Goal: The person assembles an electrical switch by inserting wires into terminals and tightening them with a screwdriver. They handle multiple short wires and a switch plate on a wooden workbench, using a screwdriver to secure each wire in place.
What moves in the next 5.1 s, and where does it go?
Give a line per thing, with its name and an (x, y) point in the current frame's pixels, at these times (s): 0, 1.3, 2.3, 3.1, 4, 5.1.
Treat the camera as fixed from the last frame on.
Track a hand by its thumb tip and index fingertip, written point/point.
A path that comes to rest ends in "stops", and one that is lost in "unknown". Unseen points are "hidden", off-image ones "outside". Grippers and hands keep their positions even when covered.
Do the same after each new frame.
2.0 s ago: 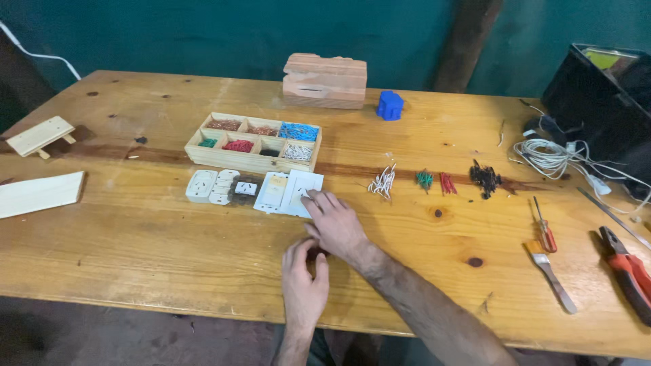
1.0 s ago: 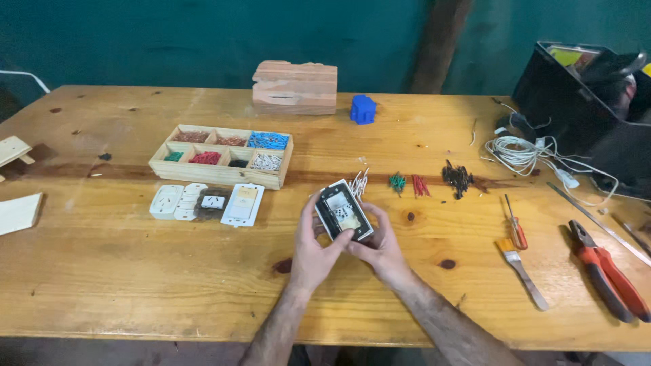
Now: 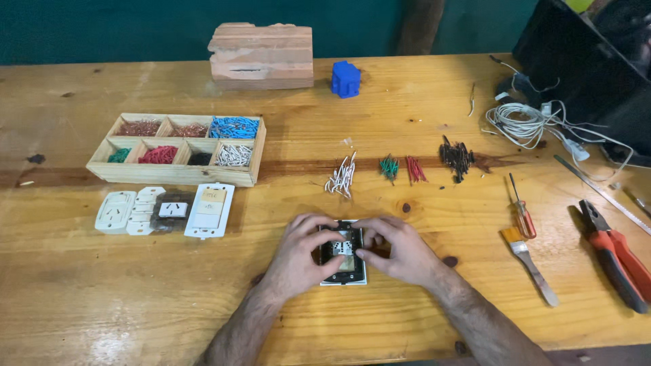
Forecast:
small red-handled screwdriver: (522, 208) (522, 208) (522, 208) (505, 199) (390, 232) (385, 239)
right hand: (358, 255)/(352, 227) (357, 261)/(348, 233) (386, 239)/(384, 225) (517, 202)/(523, 192) (391, 233)/(388, 227) (387, 246)/(382, 235)

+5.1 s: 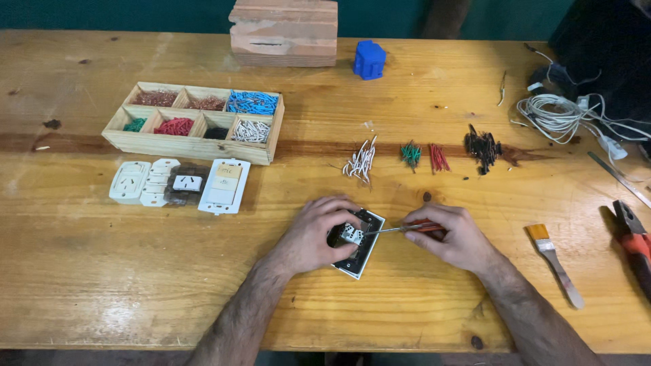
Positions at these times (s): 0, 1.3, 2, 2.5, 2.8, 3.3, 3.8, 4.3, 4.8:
right hand: (407, 236)/(402, 223) (400, 241)/(400, 229) (400, 239)/(398, 229) (398, 239)/(397, 235) (397, 244)/(396, 238) (396, 241)/(397, 235) (397, 246)/(399, 231) (401, 247)/(406, 230) (399, 247)/(399, 234)

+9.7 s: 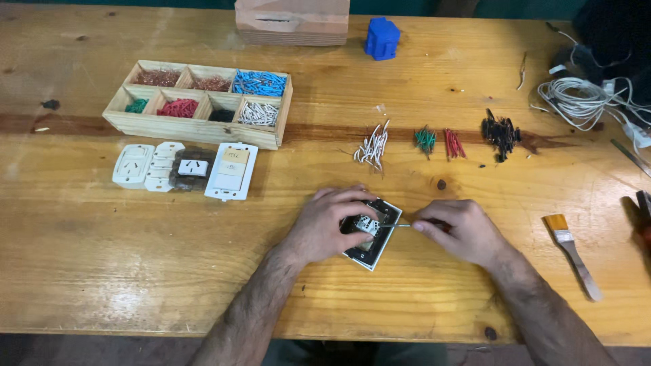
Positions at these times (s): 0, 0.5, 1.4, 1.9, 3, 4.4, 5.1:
small red-handled screwdriver: (418, 226) (435, 199) (466, 197) stops
left hand: (370, 241)/(377, 218) (370, 242)/(374, 219) (375, 235)/(369, 217) (372, 231)/(367, 218) (353, 196)/(355, 191) (380, 256)/(381, 220) (374, 238)/(378, 221)
right hand: (414, 223)/(417, 225) (430, 205)/(438, 193) (398, 189)/(402, 179) (381, 164)/(386, 164) (394, 179)/(400, 176) (513, 153)/(522, 144) (512, 151)/(518, 149)

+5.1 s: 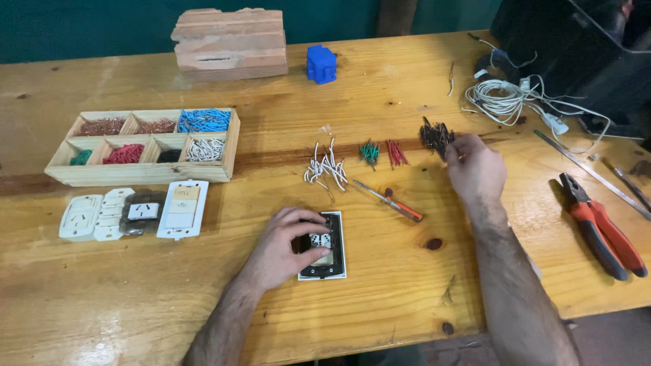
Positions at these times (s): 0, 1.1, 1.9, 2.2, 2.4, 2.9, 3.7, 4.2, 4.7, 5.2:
white switch plate with black back frame: (321, 246) (322, 245) (320, 245) (320, 245) (320, 245) (320, 245) (320, 245) (320, 245) (315, 243) (317, 232)
short black wire: (451, 146) (457, 154) (368, 186) (323, 218) (322, 221) (322, 219) (328, 223) (325, 225) (330, 223) (330, 228)
left hand: (325, 251)/(326, 234) (324, 251)/(324, 235) (315, 226)/(312, 207) (315, 223)/(316, 218) (317, 222)/(309, 218) (311, 219)/(308, 219) (313, 219)/(315, 221) (314, 224)/(317, 223) (320, 252)/(318, 233) (320, 242)/(317, 226)
right hand: (447, 151)/(451, 149) (457, 157)/(459, 154) (380, 180)/(380, 176) (327, 222)/(329, 216) (329, 220)/(330, 217) (330, 221)/(334, 216) (337, 226)/(340, 222) (331, 231)/(330, 216) (330, 225)/(327, 219) (332, 230)/(330, 226)

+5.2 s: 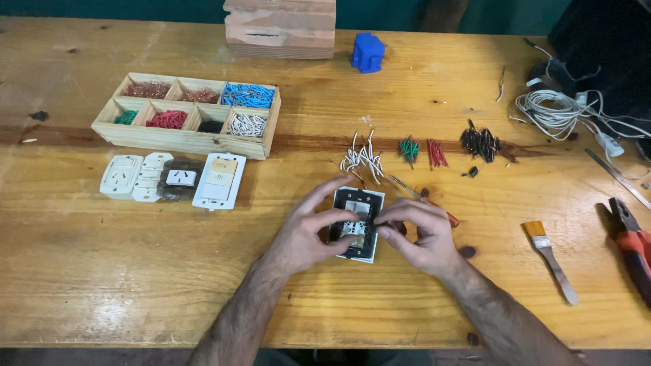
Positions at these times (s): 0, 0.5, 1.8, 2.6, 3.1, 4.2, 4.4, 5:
white switch plate with black back frame: (356, 226) (350, 217) (349, 216) (352, 219) (351, 224) (352, 241) (354, 240) (349, 236)
short black wire: (373, 224) (367, 219) (363, 223) (361, 216) (361, 213) (359, 226) stops
right hand: (376, 226)/(374, 221) (371, 224)/(369, 222) (368, 226)/(367, 224) (368, 227)/(362, 224) (370, 224)/(363, 213) (365, 228)/(362, 224) (396, 206)/(400, 200) (428, 197)/(419, 191)

